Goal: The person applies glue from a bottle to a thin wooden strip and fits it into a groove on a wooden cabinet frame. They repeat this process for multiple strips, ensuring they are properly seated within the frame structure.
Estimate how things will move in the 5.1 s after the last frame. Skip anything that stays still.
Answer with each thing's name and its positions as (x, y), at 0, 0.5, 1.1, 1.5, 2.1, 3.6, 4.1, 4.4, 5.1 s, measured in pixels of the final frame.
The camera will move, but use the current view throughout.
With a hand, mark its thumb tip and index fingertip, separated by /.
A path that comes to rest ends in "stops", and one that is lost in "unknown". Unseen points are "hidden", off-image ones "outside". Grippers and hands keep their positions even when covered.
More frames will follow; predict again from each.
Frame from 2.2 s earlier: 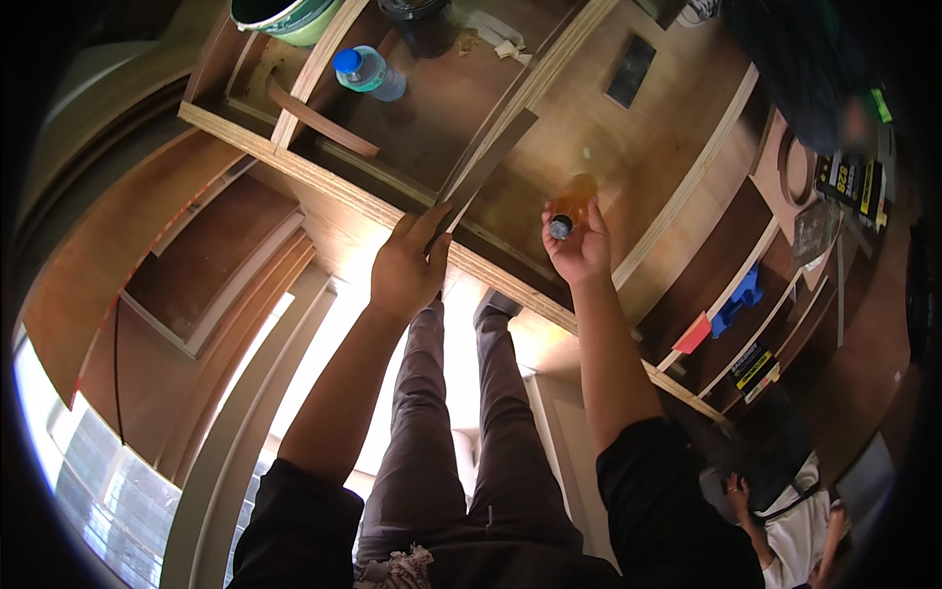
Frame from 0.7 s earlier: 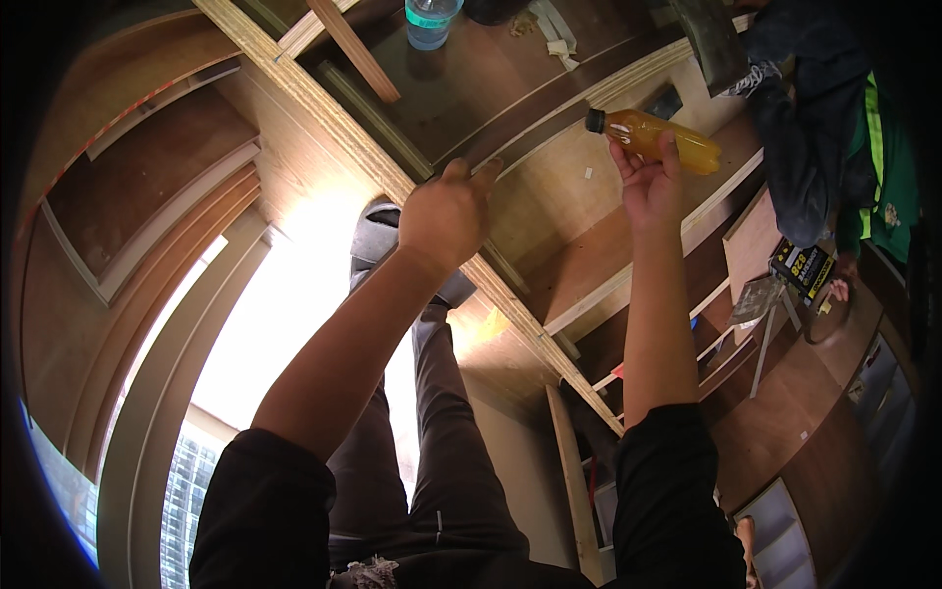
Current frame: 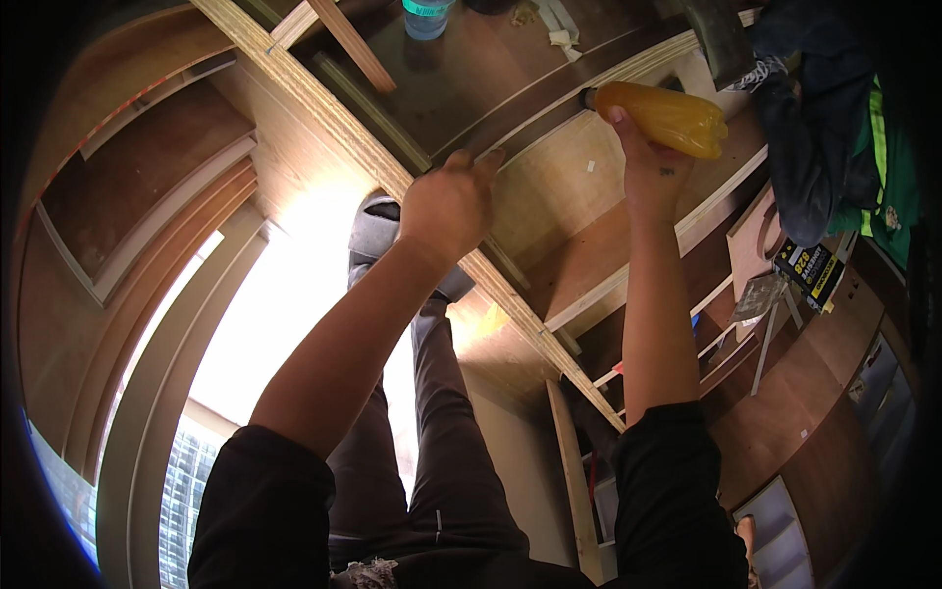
plastic bottle of amber glue: (658, 116) (655, 114) (652, 113) (632, 117) (651, 104) (664, 104) (685, 85) (663, 91) (643, 106)
thin brown wooden strip: (527, 128) (527, 127) (528, 129) (524, 135) (543, 121) (546, 120) (561, 113) (552, 114) (509, 152)
left hand: (482, 186)/(495, 154) (478, 190)/(494, 156) (478, 189)/(495, 156) (479, 192)/(497, 158) (508, 173)/(523, 137) (506, 176)/(522, 139) (519, 171)/(534, 134) (514, 171)/(530, 130) (411, 255)/(423, 215)
right hand: (614, 109)/(639, 94) (607, 104)/(624, 95) (606, 101)/(621, 96) (586, 108)/(610, 99) (605, 95)/(641, 89) (617, 93)/(640, 91) (641, 72)/(673, 74) (618, 82)/(657, 78) (599, 92)/(626, 90)

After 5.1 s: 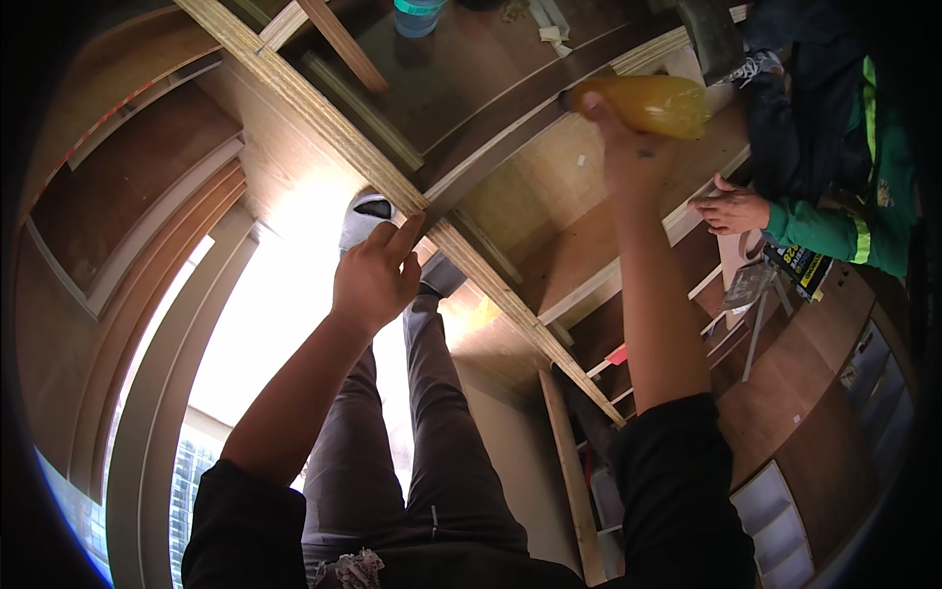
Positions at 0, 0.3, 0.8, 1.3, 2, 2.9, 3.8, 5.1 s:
plastic bottle of amber glue: (637, 105) (649, 97) (659, 101) (661, 99) (667, 104) (638, 110) (577, 156) (707, 86)
thin brown wooden strip: (503, 150) (508, 141) (511, 132) (512, 122) (518, 125) (522, 125) (512, 141) (543, 110)
left hand: (407, 254)/(418, 214) (405, 247)/(417, 210) (426, 231)/(438, 194) (436, 222)/(439, 187) (444, 224)/(449, 189) (452, 215)/(454, 178) stops
right hand: (594, 91)/(621, 88) (597, 90)/(619, 88) (616, 87)/(639, 83) (614, 85)/(638, 79) (627, 88)/(650, 86) (586, 103)/(600, 101) (535, 143)/(553, 135) (675, 69)/(696, 69)

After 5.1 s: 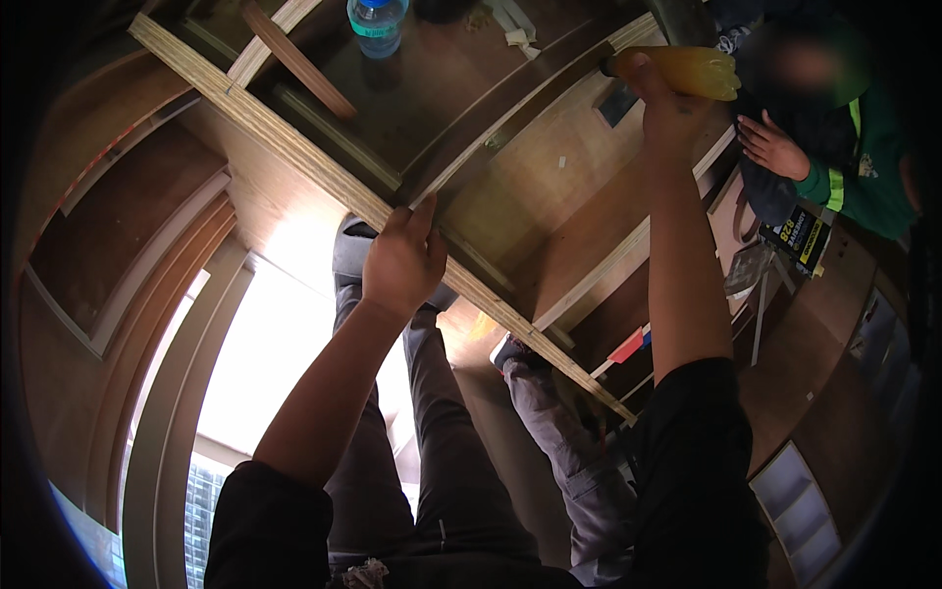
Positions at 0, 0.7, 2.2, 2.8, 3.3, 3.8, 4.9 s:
plastic bottle of amber glue: (676, 71) (607, 104) (543, 138) (555, 155) (579, 126) (534, 170) (505, 202)
thin brown wooden strip: (512, 118) (501, 116) (485, 133) (494, 133) (506, 120) (490, 124) (505, 118)
left hand: (432, 233)/(431, 197) (436, 224)/(434, 186) (439, 190)/(433, 185) (443, 193)/(432, 192) (463, 176)/(450, 170) (445, 186)/(426, 185) (397, 310)/(385, 319)
right hand: (641, 58)/(664, 55) (555, 109)/(570, 100) (498, 147)/(517, 140) (504, 164)/(520, 157) (526, 127)/(542, 126) (486, 174)/(500, 168) (459, 209)/(476, 196)

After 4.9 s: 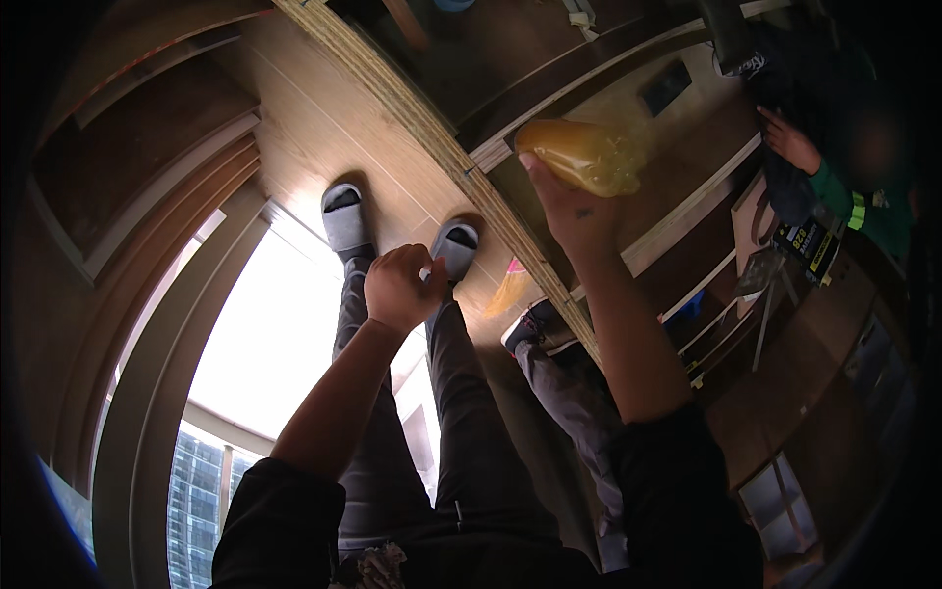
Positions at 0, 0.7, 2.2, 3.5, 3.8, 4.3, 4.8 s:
plastic bottle of amber glue: (580, 153) (583, 148) (627, 126) (628, 260) (613, 300) (611, 321) (619, 339)
thin brown wooden strip: (556, 96) (556, 96) (556, 96) (556, 96) (556, 96) (591, 72) (598, 147)
left hand: (439, 261)/(425, 270) (449, 272)/(435, 279) (458, 278)/(442, 285) (434, 321)/(421, 315) (474, 214)/(462, 185) (508, 147)/(489, 128) (426, 263)/(398, 249)
right hand: (533, 153)/(551, 144) (526, 155)/(545, 141) (567, 127)/(582, 120) (647, 244)/(616, 239) (633, 283)/(595, 291) (629, 306)/(601, 312) (632, 318)/(609, 325)

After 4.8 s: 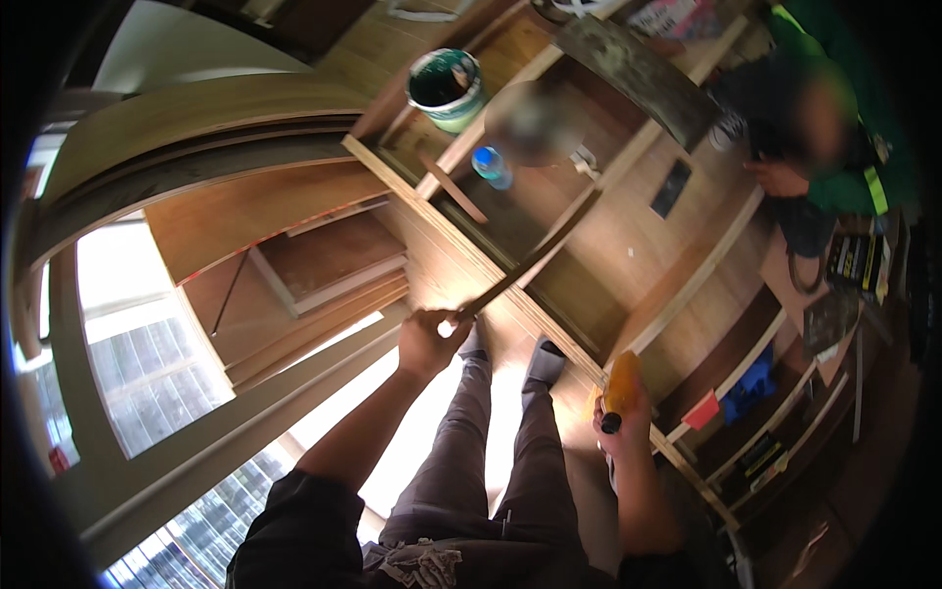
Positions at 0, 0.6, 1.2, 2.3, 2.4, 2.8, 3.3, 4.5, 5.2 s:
plastic bottle of amber glue: (620, 390) (588, 375) (509, 316) (587, 286) (589, 287) (591, 292) (597, 297) stops
thin brown wooden strip: (533, 256) (321, 249) (357, 119) (392, 115) (399, 118) (399, 118) (399, 118) hidden hidden
thin brown wooden strip: (449, 187) (449, 187) (449, 187) (449, 187) (447, 187) (439, 223) (451, 243) (380, 496) outside
left hand: (465, 324)/(455, 319) (326, 312)/(318, 314) (387, 164)/(381, 172) (458, 192)/(462, 198) (456, 192)/(459, 197) (441, 233)/(442, 239) (473, 296)/(468, 299) unknown
right hand: (637, 376)/(615, 382) (615, 357)/(591, 365) (565, 314)/(533, 333) (609, 276)/(598, 303) (608, 276)/(598, 303) (611, 280)/(598, 301) (654, 294)/(649, 304) (620, 588)/(626, 575) outside

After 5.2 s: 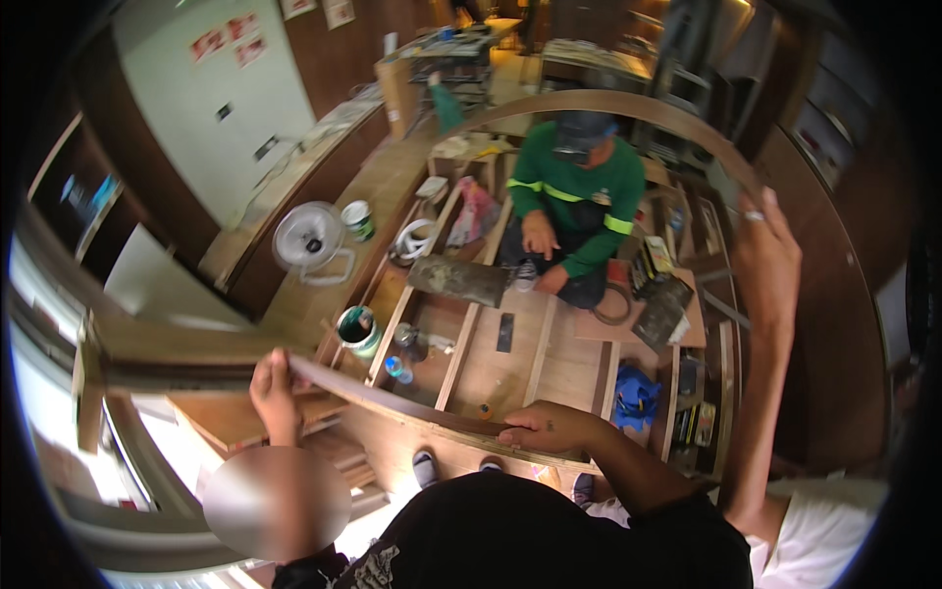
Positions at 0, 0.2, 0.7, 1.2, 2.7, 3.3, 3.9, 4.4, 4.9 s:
thin brown wooden strip: (395, 405) (434, 411) (320, 428) (327, 411) (348, 401) (318, 376) (329, 377) (348, 391) (344, 384)
left hand: (276, 353)/(287, 355) (313, 425)/(312, 426) (382, 470)/(380, 467) (405, 432)/(412, 421) (252, 320)/(264, 330) (270, 326)/(301, 321) (344, 374)/(353, 390) (331, 354)/(332, 363) (396, 412)/(391, 404)
right hand: (501, 441)/(517, 444) (526, 394)/(541, 388) (445, 435)/(453, 434) (401, 432)/(420, 454) (479, 468)/(502, 485) (364, 426)/(367, 418) (382, 436)/(372, 440) (401, 442)/(381, 438) (401, 436)/(387, 433)

